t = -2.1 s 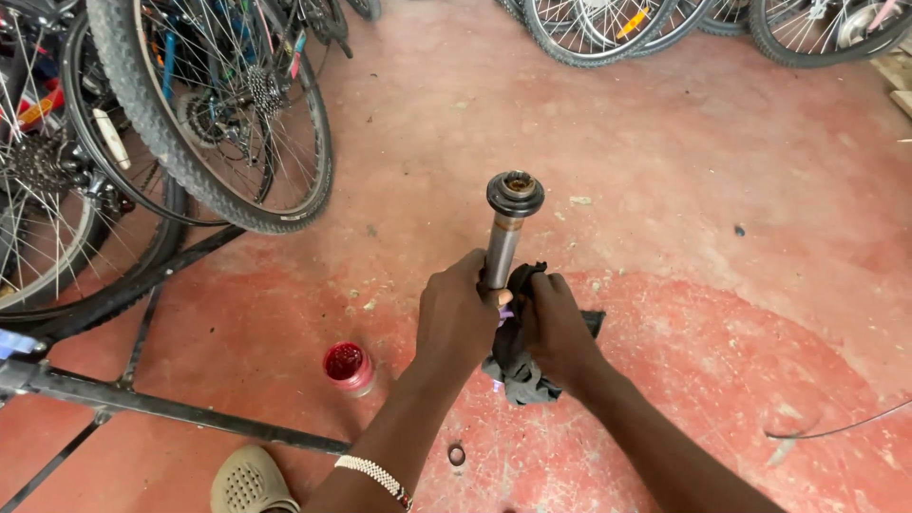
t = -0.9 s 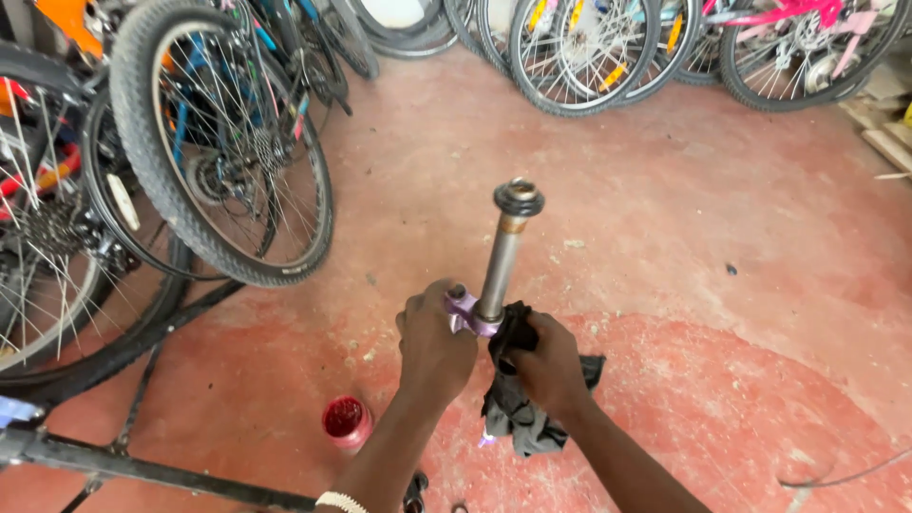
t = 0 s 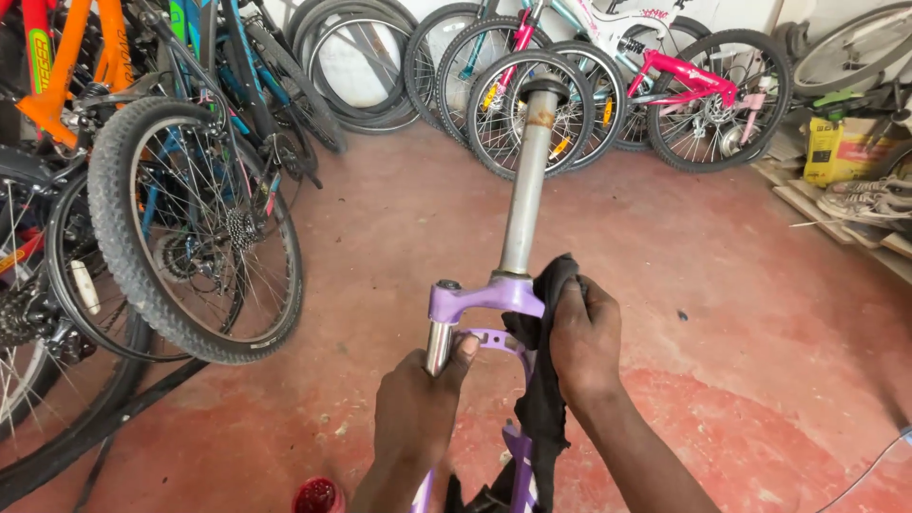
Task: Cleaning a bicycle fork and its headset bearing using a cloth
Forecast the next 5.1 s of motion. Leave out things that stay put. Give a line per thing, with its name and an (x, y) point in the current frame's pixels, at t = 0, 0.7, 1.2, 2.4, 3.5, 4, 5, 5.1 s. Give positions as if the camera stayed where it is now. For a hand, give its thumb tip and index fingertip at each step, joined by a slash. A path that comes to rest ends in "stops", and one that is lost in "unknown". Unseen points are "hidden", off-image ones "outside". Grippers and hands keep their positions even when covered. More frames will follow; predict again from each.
purple bicycle suspension fork: (502, 296) (516, 310) (532, 317) (524, 298) (519, 301) (525, 306) (527, 319) (525, 319)
black cleaning cloth: (542, 363) (548, 356) (574, 375) (573, 351) (554, 358) (565, 355) (586, 339) (575, 350)
left hand: (471, 337)/(444, 395) (490, 340)/(444, 389) (497, 343)/(461, 396) (500, 334)/(462, 404) (496, 333)/(457, 392) (502, 337)/(464, 391) (487, 348)/(445, 388) (488, 343)/(446, 390)
right hand: (570, 284)/(573, 317) (556, 298)/(537, 303) (567, 307)/(548, 297) (560, 283)/(592, 314) (555, 292)/(540, 307) (582, 311)/(553, 312) (586, 257)/(572, 279) (585, 269)/(549, 281)

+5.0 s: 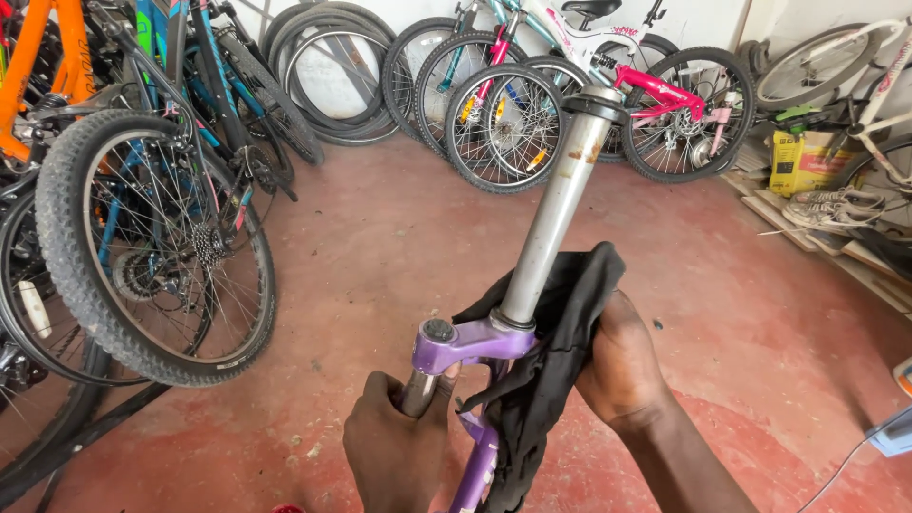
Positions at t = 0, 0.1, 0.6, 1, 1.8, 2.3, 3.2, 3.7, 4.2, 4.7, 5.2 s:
purple bicycle suspension fork: (493, 341) (491, 340) (487, 343) (470, 340) (467, 406) (466, 427) (499, 449) (502, 429) (474, 406) (468, 408) (476, 422)
black cleaning cloth: (549, 363) (537, 375) (514, 403) (505, 390) (502, 370) (499, 391) (472, 414) (478, 428) (552, 470) (498, 453) (505, 465)
left hand: (453, 371)/(409, 414) (453, 367)/(409, 417) (469, 367)/(422, 414) (461, 360)/(424, 413) (478, 436)/(437, 453) (470, 435)/(460, 438) (443, 404)/(429, 391) (465, 398)/(457, 439) (449, 386)/(456, 397) (448, 377)/(450, 390) (457, 380)/(456, 411)
right hand: (548, 280)/(535, 301) (546, 292)/(512, 304) (532, 351)/(510, 352) (527, 308)/(541, 360) (521, 289)/(519, 323) (520, 302)/(505, 322) (484, 357)/(492, 378) (509, 366)/(501, 375) (553, 410)/(564, 400) (493, 398)/(492, 375) (495, 378)/(497, 396)

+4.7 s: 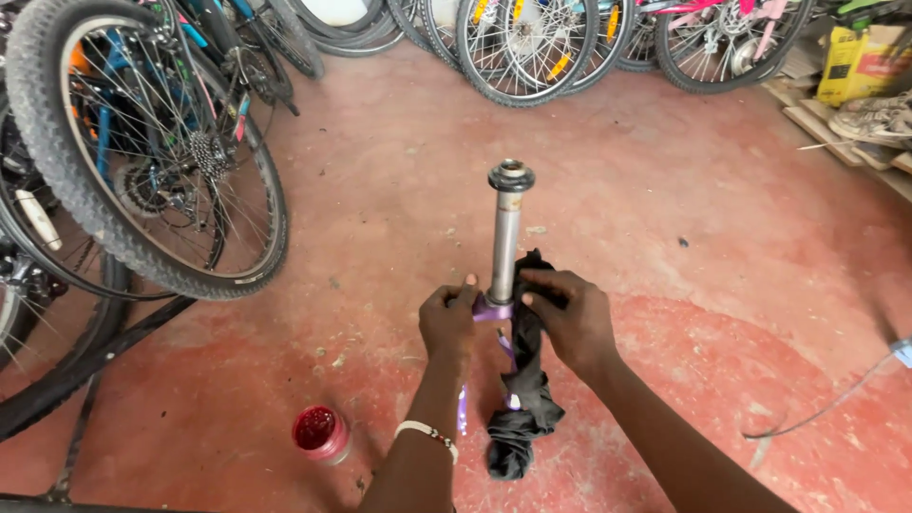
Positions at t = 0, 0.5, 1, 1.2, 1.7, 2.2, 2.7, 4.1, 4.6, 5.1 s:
purple bicycle suspension fork: (494, 309) (504, 322) (502, 317) (504, 318) (518, 326) (534, 327) (498, 304) (504, 267) (508, 273) (500, 301)
black cleaning cloth: (529, 349) (533, 365) (520, 368) (519, 369) (535, 365) (579, 353) (523, 347) (503, 297) (495, 357) (506, 351)
left hand: (474, 278)/(476, 293) (483, 281)/(483, 311) (464, 285)/(478, 304) (456, 290)/(478, 307) (479, 296)/(494, 309) (489, 298)/(506, 313) (461, 276)/(476, 301) (461, 281)/(472, 294) (471, 279)/(485, 287) (471, 276)/(483, 288)
right hand: (524, 296)/(523, 273) (523, 279)/(524, 299) (525, 273)/(523, 283) (532, 290)/(533, 314) (564, 276)/(553, 319) (619, 290)/(589, 286) (530, 317)/(537, 267) (470, 284)/(503, 282) (510, 278)/(505, 283) (545, 245)/(546, 255)

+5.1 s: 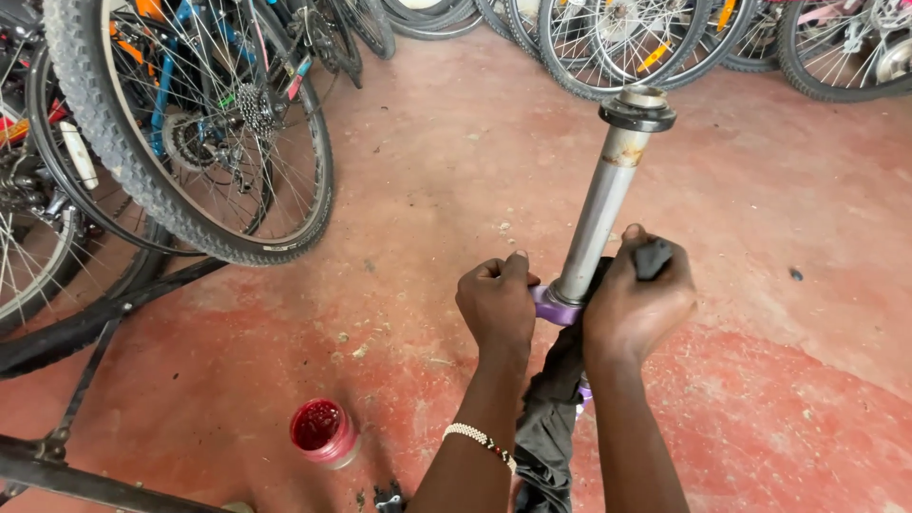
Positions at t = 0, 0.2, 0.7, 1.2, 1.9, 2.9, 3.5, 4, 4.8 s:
purple bicycle suspension fork: (559, 304) (556, 305) (561, 309) (575, 309) (583, 297) (623, 291) (612, 293) (594, 290) (555, 286)
black cleaning cloth: (559, 373) (552, 379) (553, 384) (614, 360) (611, 350) (531, 379) (539, 356) (532, 349) (497, 368)
left hand: (523, 265)/(537, 283) (521, 265)/(535, 284) (521, 267)/(536, 287) (524, 258)/(538, 279) (531, 238)/(542, 275) (590, 240)/(575, 274) (573, 233)/(570, 273) (535, 232)/(556, 266) (505, 241)/(518, 273)
right hand: (635, 232)/(634, 248) (625, 236)/(657, 250) (636, 247)/(587, 288) (754, 304)/(659, 265) (636, 349)/(639, 344) (552, 346)/(541, 347) (522, 341)/(525, 354) (511, 375)/(513, 371) (483, 366)/(507, 340)

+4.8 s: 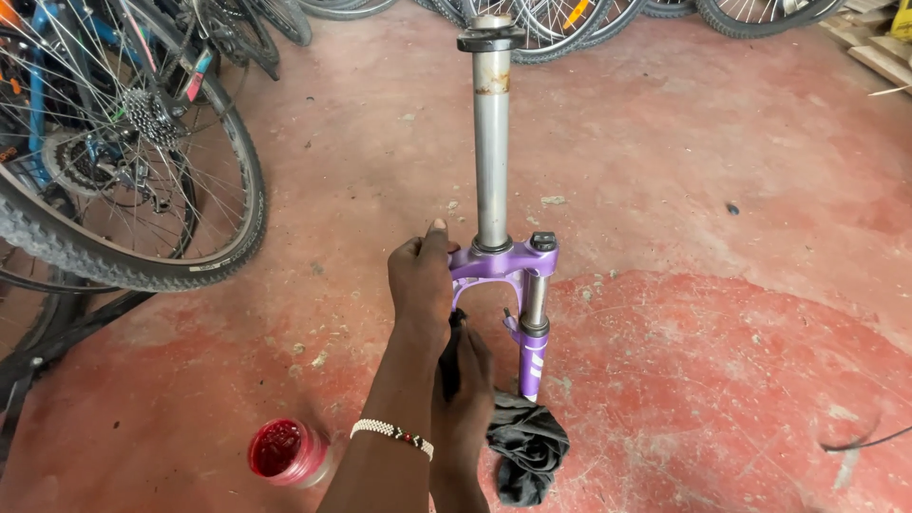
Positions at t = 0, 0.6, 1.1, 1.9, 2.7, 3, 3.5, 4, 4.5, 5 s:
purple bicycle suspension fork: (496, 262) (493, 264) (496, 264) (498, 261) (501, 265) (502, 266) (503, 275) (518, 285) (514, 278) (527, 286)
black cleaning cloth: (450, 356) (456, 328) (470, 349) (458, 376) (462, 393) (471, 391) (464, 398) (468, 390) (475, 392) (530, 406)
left hand: (437, 224)/(456, 255) (432, 231)/(455, 258) (434, 232)/(455, 257) (440, 226)/(458, 254) (448, 233)/(459, 256) (452, 230)/(459, 256) (457, 237)/(452, 270) (465, 235)/(461, 274) (460, 234)/(457, 274) (477, 231)/(471, 269)
right hand: (436, 357)/(458, 326) (463, 337)/(450, 337) (466, 340)/(463, 330) (467, 333)/(461, 343) (462, 316)/(468, 315) (450, 327)/(444, 338) (463, 319)/(464, 351) (496, 333)/(453, 337) (476, 352)/(474, 361) (611, 339)/(569, 334)

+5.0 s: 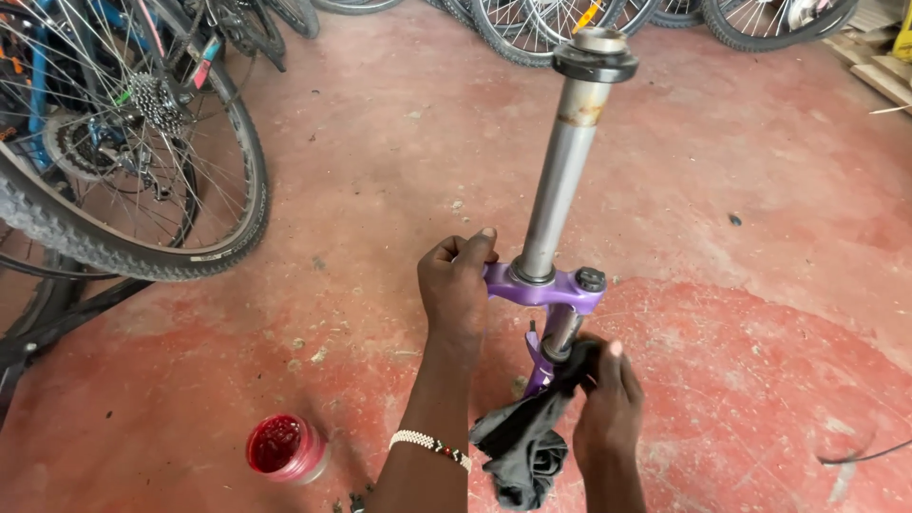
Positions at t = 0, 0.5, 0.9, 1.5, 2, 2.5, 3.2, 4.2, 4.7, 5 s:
purple bicycle suspension fork: (537, 288) (533, 286) (583, 267) (634, 270) (606, 259) (599, 271) (548, 253) (540, 254) (534, 251) (569, 232)
black cleaning cloth: (534, 409) (521, 417) (551, 396) (597, 338) (576, 331) (562, 363) (517, 403) (539, 347) (575, 249) (610, 243)
left hand: (489, 231)/(481, 269) (478, 226)/(478, 265) (527, 222)/(528, 257) (593, 237)/(588, 262) (573, 242)/(563, 257) (544, 243)/(546, 258) (504, 240)/(485, 258) (502, 247)/(484, 264) (507, 246)/(492, 264) (515, 215)/(541, 255)
right hand: (619, 344)/(575, 338) (572, 370)/(556, 362) (611, 352)/(598, 348) (589, 335)/(613, 340) (568, 318)/(578, 319) (547, 310)/(555, 282) (548, 391)/(541, 360) (518, 248)/(535, 218) (537, 230)/(565, 268) (604, 219)/(587, 259)

